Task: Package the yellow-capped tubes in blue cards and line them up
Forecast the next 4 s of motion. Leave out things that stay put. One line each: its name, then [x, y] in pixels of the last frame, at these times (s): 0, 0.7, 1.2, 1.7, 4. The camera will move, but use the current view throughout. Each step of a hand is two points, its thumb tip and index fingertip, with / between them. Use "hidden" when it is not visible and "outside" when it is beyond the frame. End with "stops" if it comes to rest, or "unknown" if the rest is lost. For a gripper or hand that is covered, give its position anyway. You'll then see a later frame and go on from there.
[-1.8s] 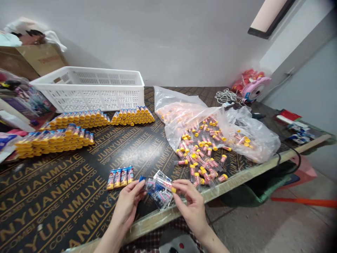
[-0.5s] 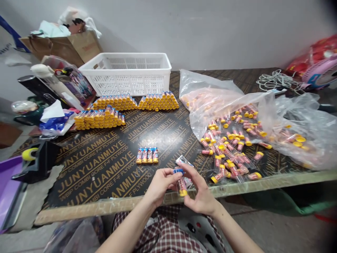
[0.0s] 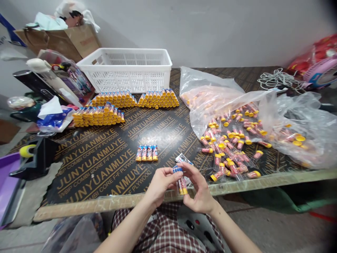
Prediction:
yellow-capped tube: [181, 183] [132, 154] stops
yellow-capped tube: hidden hidden hidden [208, 162] [172, 184]
blue printed card sleeve: [180, 179] [132, 151] stops
blue printed card sleeve: hidden hidden [175, 169] [180, 168] [170, 177]
left hand: [183, 173]/[182, 176] [138, 146]/[131, 149] [178, 171]/[173, 170] [177, 170]/[174, 172] [180, 178]/[178, 181]
right hand: [187, 194]/[183, 165] [209, 169]/[205, 163] [205, 151]/[202, 150] [205, 162]/[205, 159] [174, 187]/[172, 168]

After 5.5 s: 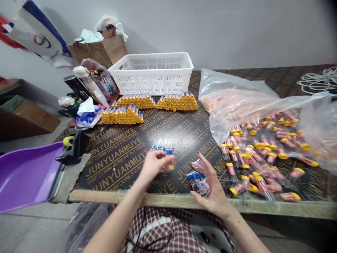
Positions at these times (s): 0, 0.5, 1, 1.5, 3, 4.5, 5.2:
yellow-capped tube: [170, 160] [147, 154] stops
yellow-capped tube: hidden hidden [232, 168] [226, 170] [194, 177] [200, 191] [202, 192]
blue printed card sleeve: [170, 155] [148, 151] stops
blue printed card sleeve: hidden hidden [195, 176] [196, 176] [183, 167] [199, 186] [200, 186]
left hand: [174, 157]/[171, 161] [153, 145]/[150, 149] [193, 176]/[192, 180] [195, 174]/[189, 176] [184, 159]/[181, 159] [205, 183]/[205, 184] [207, 186]/[203, 189]
right hand: [195, 189]/[203, 160] [246, 176]/[242, 170] [231, 167]/[231, 155] [230, 175]/[230, 169] [209, 198]/[202, 190] [208, 204]/[205, 172] [207, 205]/[205, 174]

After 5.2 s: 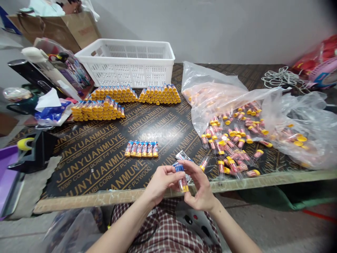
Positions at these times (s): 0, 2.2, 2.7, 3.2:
yellow-capped tube: [182, 180] [126, 147] stops
blue printed card sleeve: [181, 175] [127, 145] stops
large clear plastic bag of tubes: [222, 109] [243, 113] [232, 105] [313, 74]
left hand: [185, 173]/[183, 177] [223, 139]/[221, 132] [224, 142]/[220, 137] [246, 47]/[215, 45]
right hand: [187, 191]/[184, 163] [265, 80]/[260, 81] [258, 51]/[253, 56] outside

